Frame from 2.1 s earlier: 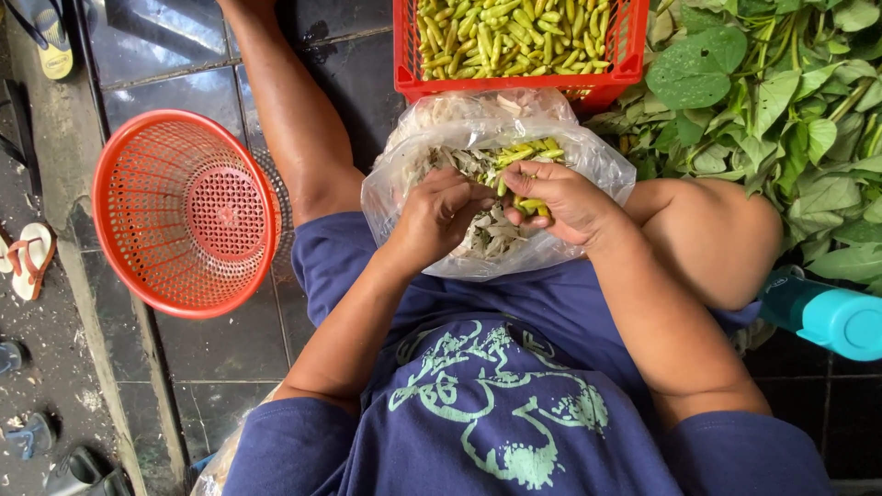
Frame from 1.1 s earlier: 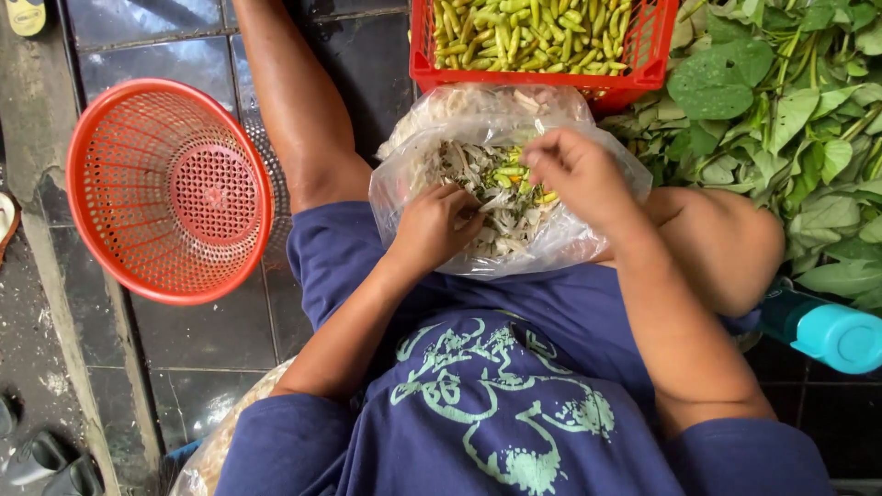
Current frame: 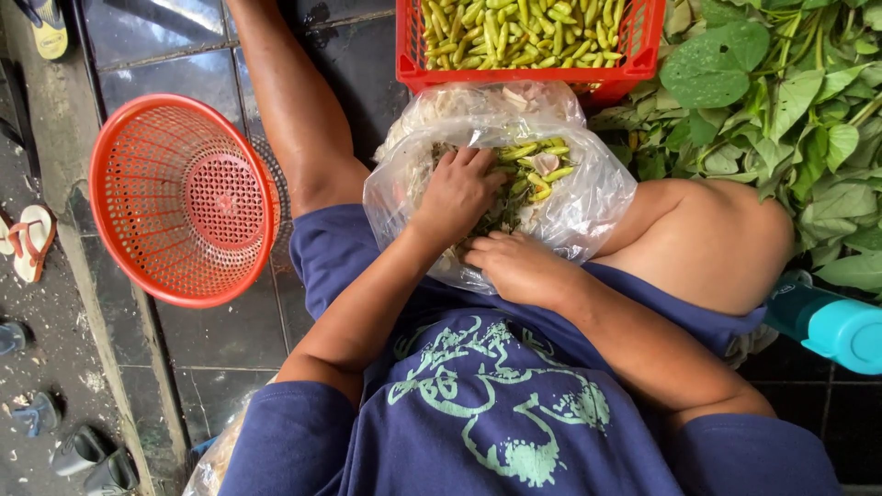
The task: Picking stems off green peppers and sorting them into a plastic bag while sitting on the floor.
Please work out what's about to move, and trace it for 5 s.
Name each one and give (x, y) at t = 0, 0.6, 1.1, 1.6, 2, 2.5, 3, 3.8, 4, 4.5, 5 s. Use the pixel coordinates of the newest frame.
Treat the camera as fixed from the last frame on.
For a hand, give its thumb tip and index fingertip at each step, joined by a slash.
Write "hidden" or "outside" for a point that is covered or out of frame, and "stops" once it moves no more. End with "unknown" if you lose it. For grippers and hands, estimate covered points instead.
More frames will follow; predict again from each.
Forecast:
red plastic crate of green peppers: (526, 39) (526, 39) (526, 39) (526, 39) (526, 39) outside outside outside stops
a few green peppers: hidden (486, 186) (536, 160) (533, 184) hidden hidden hidden hidden hidden hidden hidden
handful of green peppers: hidden hidden hidden hidden hidden hidden hidden (548, 144) (548, 164) (532, 177) (585, 152)
left hand: (491, 184)/(496, 180) (474, 189)/(468, 180) (490, 168)/(487, 166) (500, 181)/(499, 169) (487, 175)/(480, 160) (442, 38)/(430, 36) (413, 58)/(403, 58) (527, 145)/(532, 137) (534, 174)/(526, 162) (512, 176)/(510, 183) (515, 191)/(514, 179)
right hand: (487, 272)/(476, 267) (482, 200)/(495, 176) (542, 149)/(536, 146) (532, 154)/(525, 162) (574, 105)/(577, 104) (635, 34)/(653, 14) (605, 45)/(619, 16) (559, 162)/(551, 127) (552, 165)/(546, 150) (545, 170)/(534, 165) (608, 117)/(586, 123)

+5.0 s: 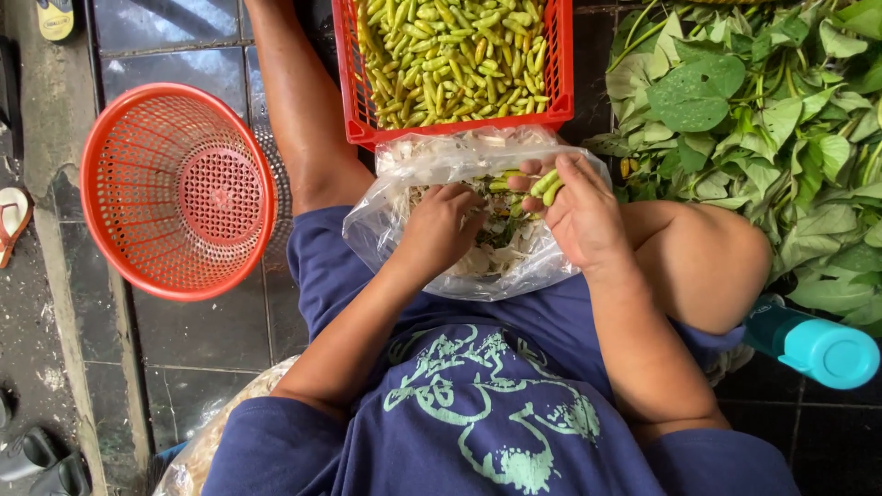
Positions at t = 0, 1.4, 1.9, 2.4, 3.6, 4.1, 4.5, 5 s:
handful of green peppers: (546, 186) (557, 204) (547, 207) (516, 212) (570, 189) (518, 209) (570, 201) (586, 189)
left hand: (482, 218)/(482, 207) (481, 180)/(477, 168) (467, 187)/(463, 177) (463, 205)/(458, 207) (512, 187)/(507, 172) (478, 197)/(474, 209) (493, 201)/(486, 193) (517, 180)/(521, 173)
right hand: (567, 156)/(547, 159) (552, 164)/(549, 175) (537, 174)/(536, 179) (479, 211)/(482, 207) (567, 165)/(565, 157) (493, 214)/(496, 193) (571, 171)/(563, 169) (595, 159)/(592, 162)

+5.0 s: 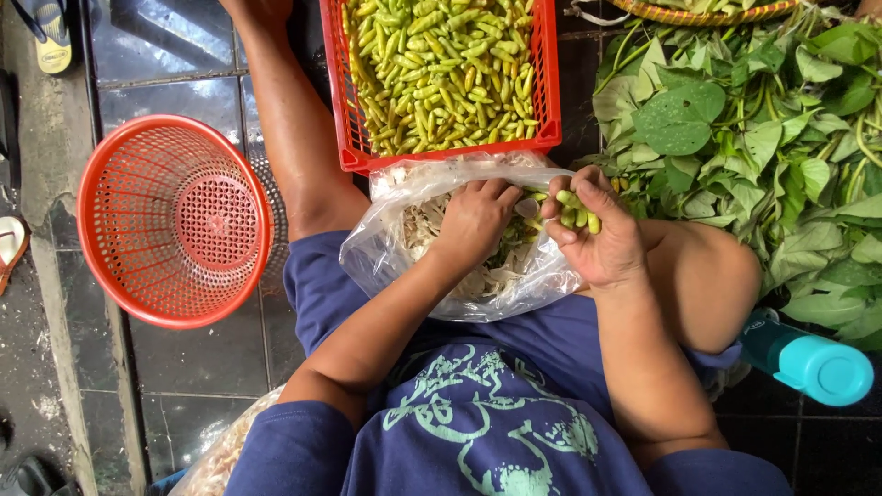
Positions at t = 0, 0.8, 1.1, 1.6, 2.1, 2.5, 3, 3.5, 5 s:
handful of green peppers: (576, 212) (511, 219) (497, 222) (549, 216) (542, 219) (534, 226) (509, 225) (529, 214) (527, 222)
left hand: (509, 201)/(513, 194) (468, 211)/(469, 219) (470, 217)/(474, 227) (478, 212)/(480, 198) (459, 217)/(455, 208) (468, 233)/(458, 224) (473, 225)/(467, 230) (485, 240)/(483, 235) (460, 242)/(463, 234)
right hand: (584, 183)/(581, 185) (487, 221)/(489, 211) (501, 211)/(496, 213) (551, 181)/(541, 189) (539, 189)/(532, 192) (525, 196)/(528, 194) (475, 233)/(480, 216) (508, 207)/(503, 206) (519, 201)/(514, 196)

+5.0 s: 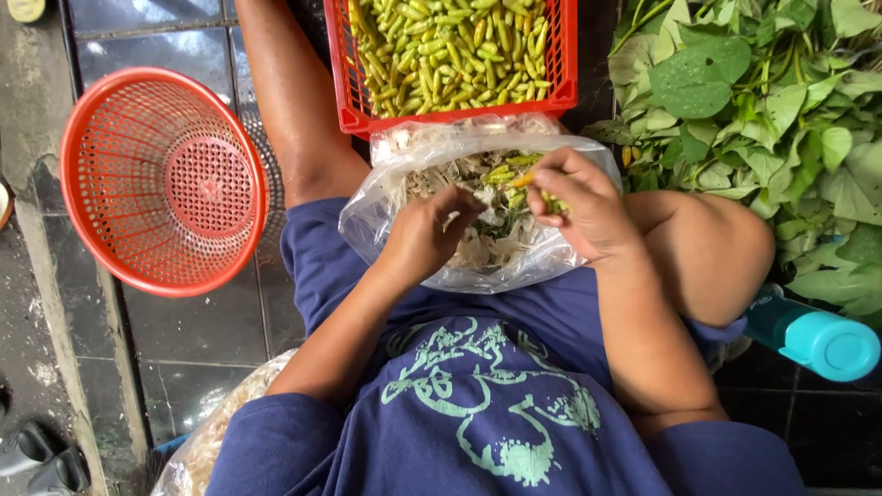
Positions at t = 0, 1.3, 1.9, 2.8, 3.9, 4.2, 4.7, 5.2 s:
handful of green peppers: (546, 196) (573, 190) (544, 186) (595, 186) (582, 192) (574, 201) (539, 206) (544, 211)
left hand: (474, 215)/(478, 206) (501, 176)/(499, 164) (501, 176)/(499, 180) (498, 188)/(500, 171) (493, 178)/(495, 181) (492, 194)/(494, 194) (501, 193)/(495, 181) (522, 182)/(525, 171)
right hand: (538, 173)/(533, 168) (571, 160)/(566, 156) (519, 187)/(525, 173) (605, 149)/(588, 159) (588, 154)/(569, 164) (580, 165)/(565, 173) (531, 169)/(526, 170) (543, 180)/(536, 185)

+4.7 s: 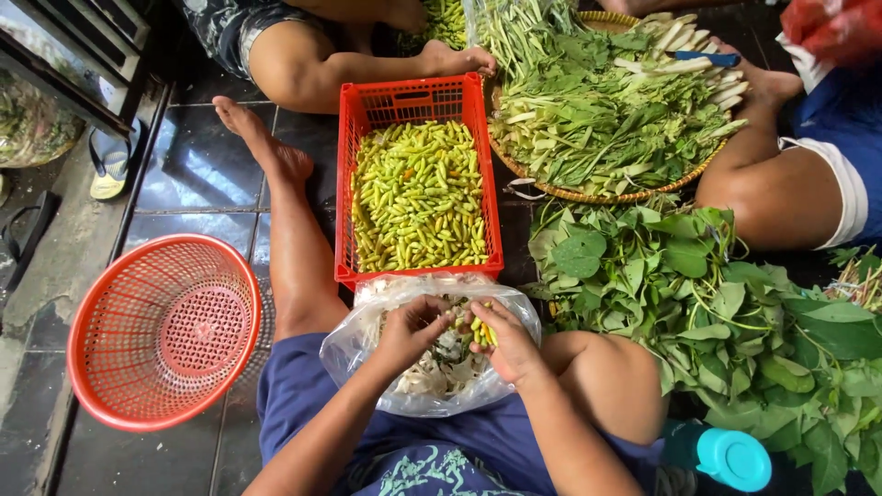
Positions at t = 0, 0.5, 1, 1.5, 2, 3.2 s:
handful of green peppers: (482, 331) (486, 335) (507, 326) (520, 320) (500, 333) (512, 323)
left hand: (453, 320)/(449, 312) (464, 310)/(467, 302) (476, 340)/(471, 323) (473, 330)/(471, 328) (475, 338)/(472, 334) (468, 327)/(466, 334)
right hand: (473, 302)/(471, 304) (483, 311)/(479, 314) (506, 303)/(497, 299) (513, 299)/(511, 294) (489, 319)/(489, 321) (490, 330)/(494, 316)

